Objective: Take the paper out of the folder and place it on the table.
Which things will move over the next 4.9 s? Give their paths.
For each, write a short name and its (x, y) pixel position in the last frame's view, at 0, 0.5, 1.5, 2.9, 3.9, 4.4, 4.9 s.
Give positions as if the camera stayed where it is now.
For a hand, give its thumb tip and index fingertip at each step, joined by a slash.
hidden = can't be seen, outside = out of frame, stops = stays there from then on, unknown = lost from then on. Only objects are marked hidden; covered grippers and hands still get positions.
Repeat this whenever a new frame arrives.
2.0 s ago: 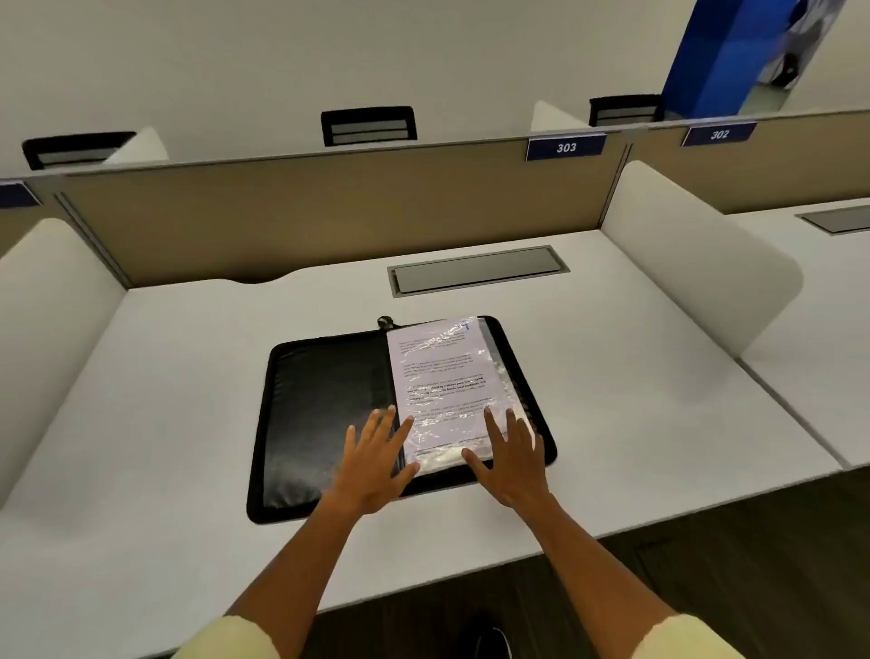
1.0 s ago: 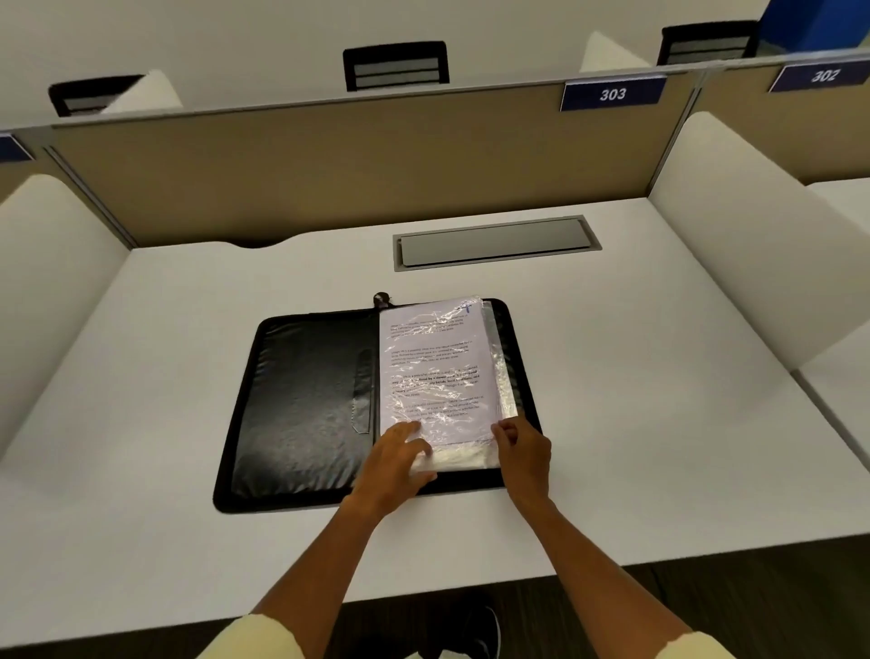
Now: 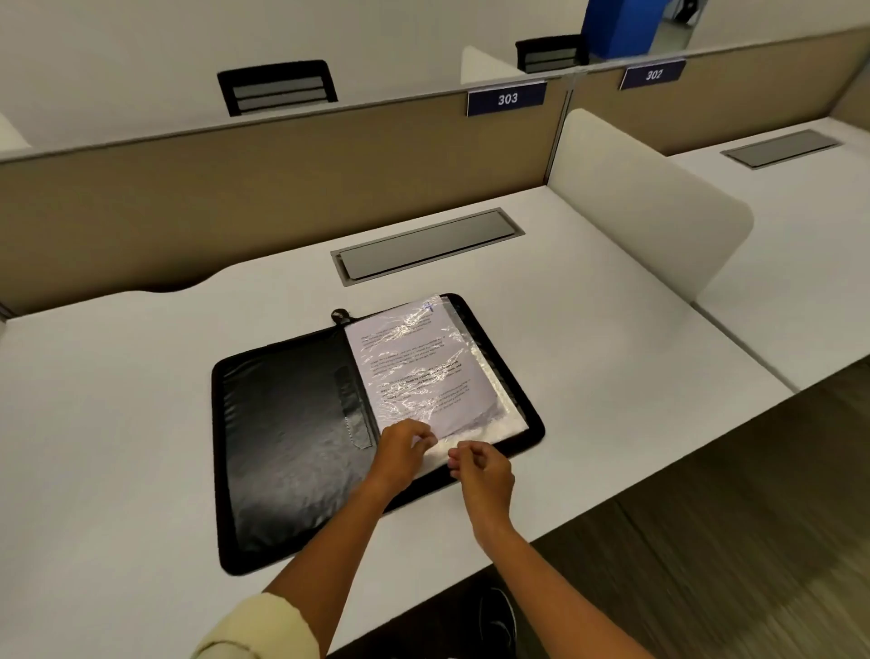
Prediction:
printed sheet marked 4: (420, 372) (421, 372) (420, 376) (471, 478) (632, 476) (609, 377) (592, 340)
left hand: (432, 439)/(432, 439) (430, 437)/(431, 439) (400, 473)/(386, 420) (407, 454)/(393, 411) (472, 439)/(459, 398) (494, 400)/(469, 365) (501, 399)/(463, 370)
right hand: (465, 449)/(457, 446) (435, 456)/(446, 442) (440, 438)/(446, 438) (529, 555)/(527, 553) (725, 550)/(723, 548) (663, 422)/(665, 416) (629, 378)/(633, 371)

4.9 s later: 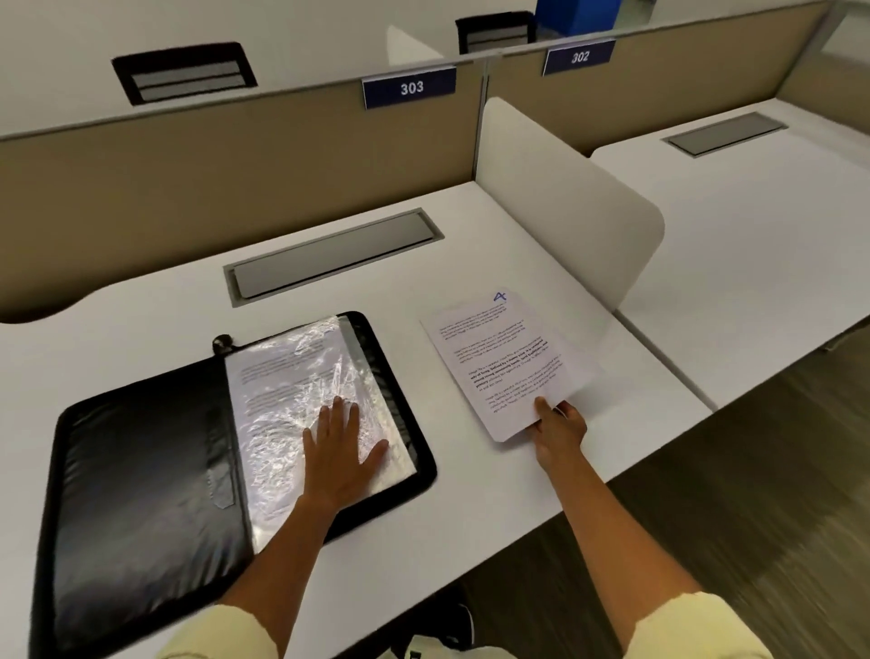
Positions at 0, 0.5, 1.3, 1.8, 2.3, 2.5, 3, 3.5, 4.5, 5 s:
printed sheet marked 2: hidden hidden hidden (304, 412) (304, 412) (304, 412) (304, 412) (277, 420) (293, 411) (300, 407)
clear plastic sleeve: (315, 421) (315, 421) (311, 423) (276, 434) (169, 455) (164, 483) (148, 492) (132, 497) stops
clear plastic sleeve: hidden hidden hidden hidden (308, 427) (308, 427) (308, 427) (277, 429) (293, 424) (300, 420)
left hand: (383, 441)/(351, 404) (371, 430)/(354, 407) (358, 479)/(329, 439) (270, 471)/(268, 434) (111, 562)/(99, 521) (91, 590)/(66, 562) (109, 548)/(115, 498) (297, 541)/(285, 514) (284, 502)/(287, 505) (287, 507)/(287, 499)
right hand: (533, 406)/(540, 397) (560, 411)/(547, 418) (418, 481)/(419, 466) (360, 492)/(372, 460) (327, 497)/(352, 456) (324, 498)/(351, 457) (325, 500)/(344, 461) (283, 489)/(287, 445) (303, 518)/(323, 497) (302, 502)/(306, 491)

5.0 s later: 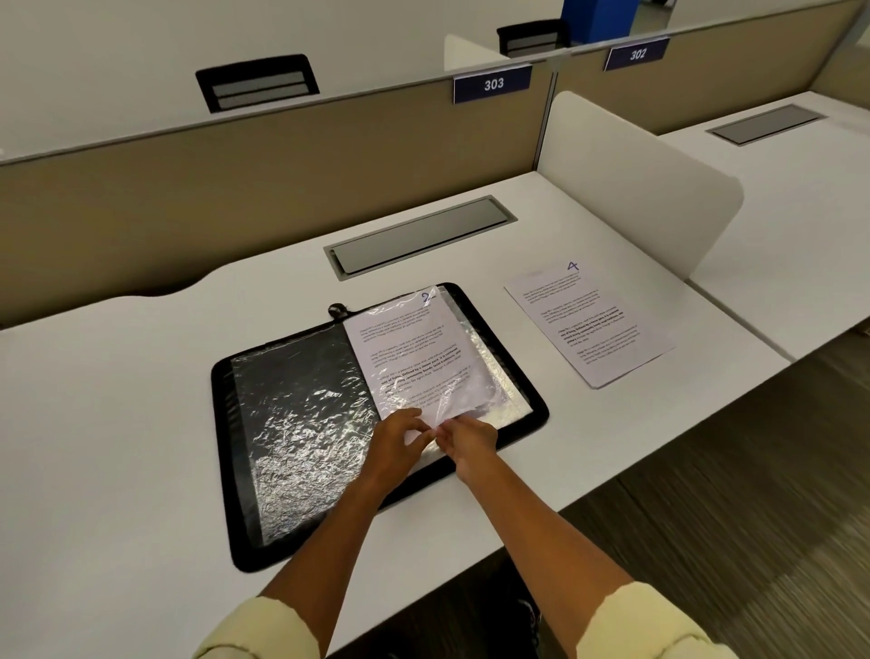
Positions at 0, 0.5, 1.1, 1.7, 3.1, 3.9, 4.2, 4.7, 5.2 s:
printed sheet marked 2: (423, 359) (426, 378) (444, 422) (473, 470) (566, 480) (567, 352) (575, 324) stops
left hand: (434, 433)/(431, 429) (395, 445)/(398, 420) (405, 464)/(398, 425) (410, 470)/(401, 431) (442, 469)/(431, 428) (479, 419)/(452, 375) (504, 405)/(463, 365) (500, 394)/(470, 370) (456, 371)/(456, 362)
right hand: (440, 433)/(441, 425) (448, 442)/(454, 439) (477, 501)/(476, 503) (509, 564)/(507, 564) (628, 603)/(630, 596) (599, 419)/(599, 413) (612, 374)/(612, 372) (620, 361)/(620, 359) (573, 366)/(574, 359)

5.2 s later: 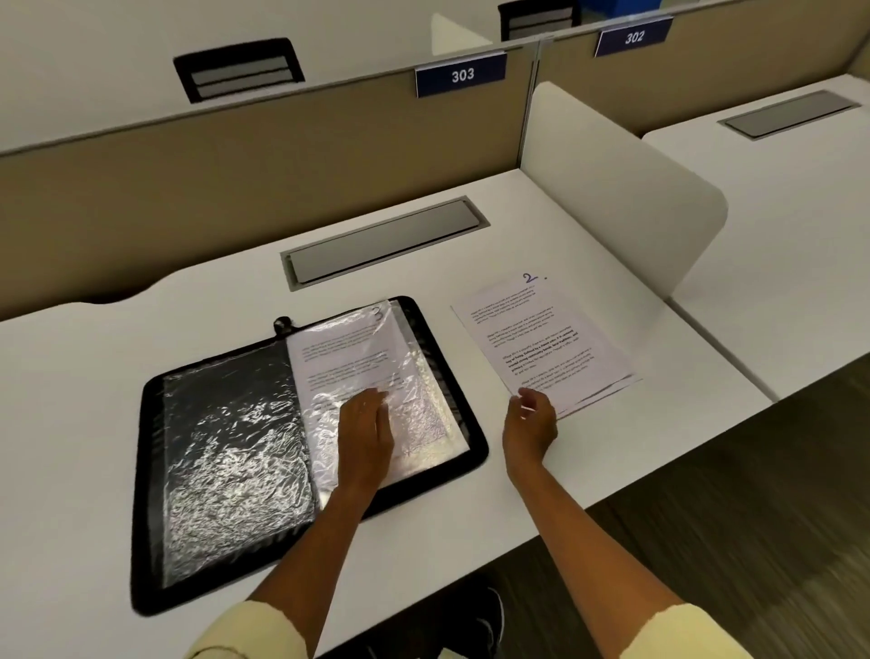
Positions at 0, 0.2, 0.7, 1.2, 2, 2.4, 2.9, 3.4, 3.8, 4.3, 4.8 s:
printed sheet marked 3: (360, 379) (360, 379) (360, 379) (360, 379) (360, 379) (355, 384) (358, 385) (357, 383) (356, 382) (362, 391) (379, 439)
clear plastic sleeve: (357, 398) (334, 393) (249, 425) (226, 456) stops
clear plastic sleeve: hidden (379, 399) (379, 399) (379, 399) (369, 396) (362, 394) stops
left hand: (380, 406)/(385, 394) (330, 403)/(335, 408) (204, 447)/(220, 427) (157, 497)/(171, 527) (327, 485)/(321, 467) (376, 484)/(372, 473) (381, 469)/(368, 473) (374, 456)/(374, 457) (372, 459)/(374, 453) (313, 477)/(322, 446) (318, 486)/(323, 458)
right hand: (517, 400)/(521, 392) (463, 413)/(463, 407) (434, 436)/(447, 424) (440, 441)/(443, 440) (432, 439)/(433, 441) (430, 428)/(429, 433) (424, 456)/(406, 461) (385, 467)/(384, 463) (374, 460)/(379, 456) (374, 458)/(378, 463) (405, 524)/(401, 529)

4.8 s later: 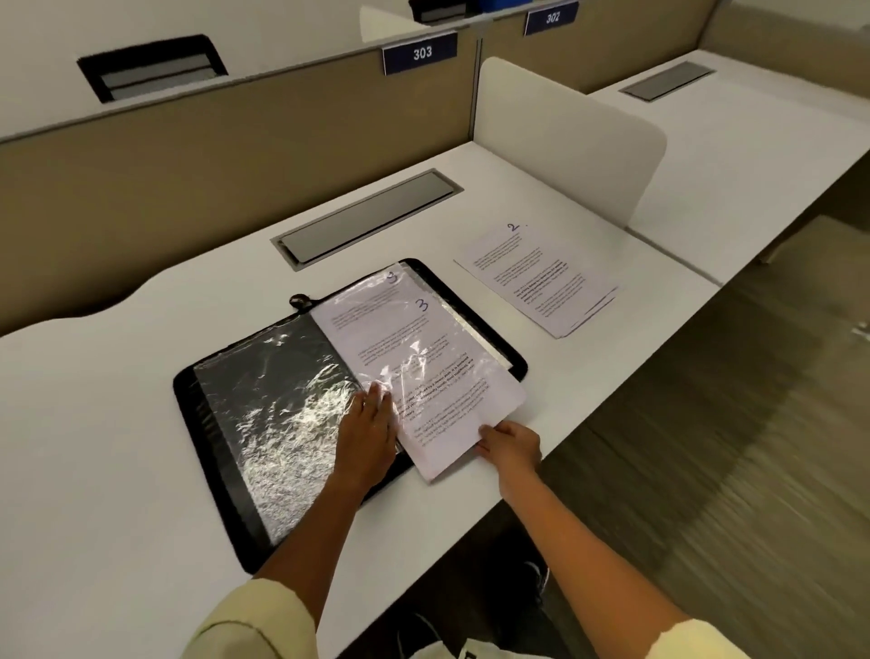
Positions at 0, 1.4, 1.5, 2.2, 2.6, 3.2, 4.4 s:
printed sheet marked 3: (427, 380) (564, 491) (582, 491) (560, 382) (527, 338) (536, 286) (538, 279)
clear plastic sleeve: (409, 349) (409, 349) (409, 349) (409, 349) (409, 349) (409, 349) (393, 344)
left hand: (390, 426)/(384, 404) (487, 511)/(470, 462) (497, 509)/(478, 460) (455, 423)/(438, 386) (441, 398)/(422, 366) (474, 351)/(437, 329) (411, 341)/(399, 338)
right hand: (482, 433)/(481, 436) (655, 594)/(650, 584) (673, 601)/(670, 588) (617, 466)/(619, 457) (565, 409)/(567, 402) (573, 336)/(576, 331) (526, 314)/(523, 314)

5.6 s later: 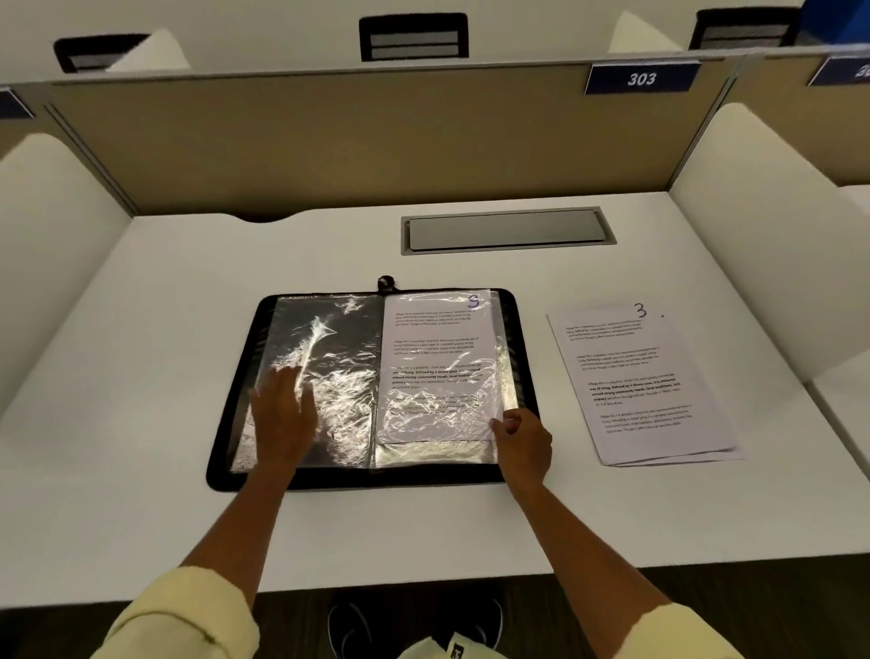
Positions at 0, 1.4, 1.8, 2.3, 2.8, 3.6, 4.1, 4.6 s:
printed sheet marked 9: (438, 364) (441, 360) (440, 359) (440, 358) (439, 358) (439, 360) (439, 364) (442, 404)
left hand: (305, 386)/(298, 377) (430, 442)/(428, 439) (435, 445)/(420, 441) (427, 435)/(435, 437) (423, 452)/(415, 450) (413, 443)/(409, 428) (378, 444)/(386, 410) (374, 442)/(386, 412)
right hand: (494, 423)/(501, 425) (513, 397)/(500, 408) (524, 431)/(505, 432) (460, 456)/(451, 447) (443, 464)/(444, 450) (434, 447)/(439, 439) (434, 431)/(437, 434) (443, 484)/(446, 484)

